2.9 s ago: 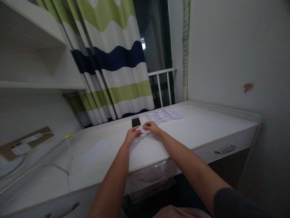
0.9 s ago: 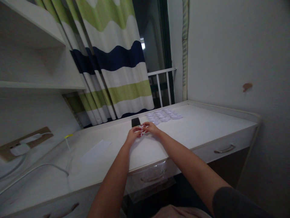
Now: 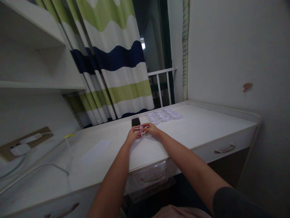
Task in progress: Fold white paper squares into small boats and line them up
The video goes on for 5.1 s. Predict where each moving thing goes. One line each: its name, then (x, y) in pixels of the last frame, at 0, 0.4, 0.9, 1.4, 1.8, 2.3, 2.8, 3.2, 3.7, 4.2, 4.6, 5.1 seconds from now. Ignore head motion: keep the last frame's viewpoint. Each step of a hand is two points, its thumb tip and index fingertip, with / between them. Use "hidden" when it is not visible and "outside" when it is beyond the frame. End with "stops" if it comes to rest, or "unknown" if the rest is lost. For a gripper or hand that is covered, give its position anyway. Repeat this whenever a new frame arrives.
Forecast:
left hand: (142, 131)/(140, 128) (140, 131)/(139, 128) (140, 129)/(139, 129) (143, 133)/(141, 127) (144, 132)/(142, 129) (145, 131)/(143, 129) (145, 131)/(144, 132) (145, 132)/(144, 135) (145, 132)/(144, 134) (144, 130)/(142, 130) (142, 130)/(141, 130) (141, 128)/(139, 128)

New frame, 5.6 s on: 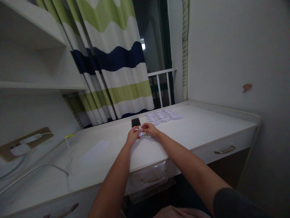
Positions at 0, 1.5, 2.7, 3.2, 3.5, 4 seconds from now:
left hand: (142, 129)/(140, 129) (133, 126)/(131, 127) (141, 129)/(140, 130) (142, 133)/(142, 131) stops
right hand: (140, 131)/(141, 129) (141, 125)/(145, 125) (141, 132)/(141, 130) stops

